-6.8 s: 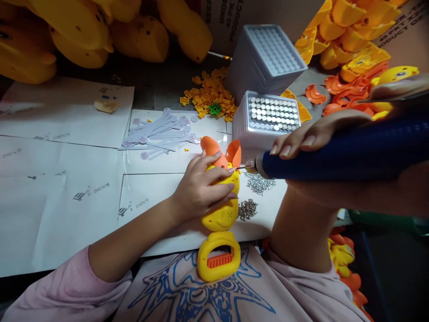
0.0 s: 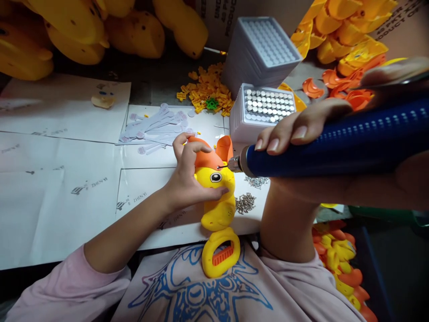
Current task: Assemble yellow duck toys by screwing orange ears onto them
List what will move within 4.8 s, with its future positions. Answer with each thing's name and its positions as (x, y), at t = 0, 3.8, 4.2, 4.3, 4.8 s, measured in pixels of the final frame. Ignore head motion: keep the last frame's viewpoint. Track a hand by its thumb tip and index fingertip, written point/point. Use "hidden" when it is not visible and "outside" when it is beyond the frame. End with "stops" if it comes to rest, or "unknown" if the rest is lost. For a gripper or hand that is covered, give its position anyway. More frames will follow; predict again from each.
yellow duck toy with orange beak: (219, 202) (215, 196) (216, 196) (213, 195) (212, 193)
blue electric screwdriver: hidden hidden (360, 138) (384, 134) (369, 110)
left hand: (229, 192)/(207, 152) (236, 187)/(228, 145) (231, 188)/(223, 147) (227, 185)/(215, 146) (203, 152)/(190, 126)

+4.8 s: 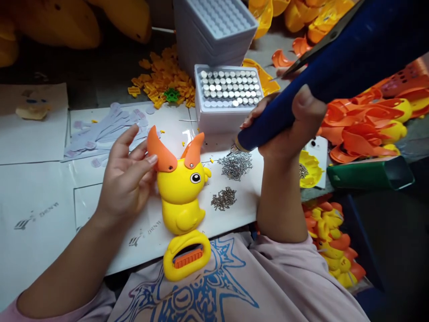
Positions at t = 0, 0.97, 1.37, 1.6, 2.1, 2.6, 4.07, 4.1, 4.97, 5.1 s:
yellow duck toy with orange beak: (181, 199) (179, 204) (180, 205) (178, 205) (178, 205) (178, 206) (181, 209) (181, 208) (178, 203) (183, 189)
blue electric screwdriver: (325, 76) (301, 123) (293, 140) (284, 142) (278, 147) (278, 148) hidden hidden outside outside
left hand: (159, 157)/(140, 127) (168, 161)/(151, 133) (169, 164)/(153, 134) (171, 166)/(153, 135) (175, 168)/(153, 135) (175, 167)/(156, 134) (182, 171)/(160, 133) (180, 170)/(158, 132) (119, 154)/(124, 128) (95, 155)/(100, 127)

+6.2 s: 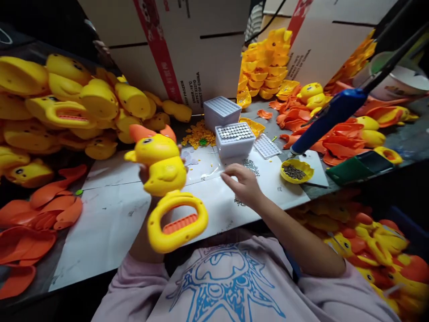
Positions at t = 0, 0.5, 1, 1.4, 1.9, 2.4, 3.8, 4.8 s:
yellow duck toy with orange beak: hidden hidden (152, 173) (174, 181) (183, 181) (188, 180) (197, 192) (195, 189)
white plastic pull strip: hidden hidden (185, 156) (194, 158) (200, 166) (220, 157) (236, 169) (218, 178)
right hand: (220, 179)/(218, 182) (181, 176)/(181, 176) (203, 163)/(195, 164) (212, 164)/(204, 163) (209, 172)/(203, 174) (213, 159)/(213, 160) (214, 163)/(215, 164) (213, 164)/(212, 158)

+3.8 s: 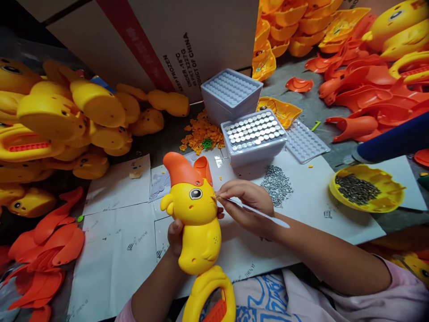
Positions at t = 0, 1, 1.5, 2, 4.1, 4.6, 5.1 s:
white plastic pull strip: (258, 213) (228, 232) (213, 241) (214, 244) hidden hidden hidden
yellow duck toy without beak: hidden hidden hidden hidden outside (163, 267) (198, 223)
left hand: (172, 218)/(203, 198) (168, 221)/(202, 197) (177, 219)/(207, 201) (194, 239)/(216, 225) outside (143, 281)/(171, 233) (179, 220)/(199, 196)
right hand: (219, 198)/(221, 202) (217, 204)/(215, 191) (213, 207)/(222, 195) (221, 217)/(226, 194) unknown

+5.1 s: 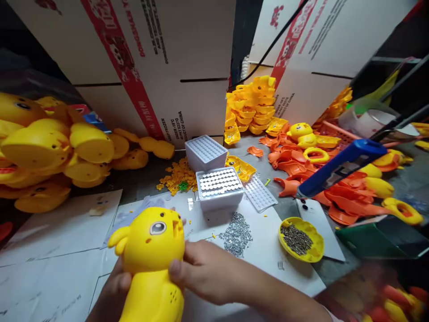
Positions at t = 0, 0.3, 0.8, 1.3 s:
yellow duck toy without beak: (154, 273) (165, 263) (148, 267) (146, 279)
left hand: (134, 269)/(164, 241) (147, 255)/(159, 234) (136, 255)/(154, 234) (137, 255)/(172, 255)
right hand: (164, 272)/(171, 260) (226, 192)/(224, 198) (228, 189)/(225, 197) (174, 240)/(176, 242)

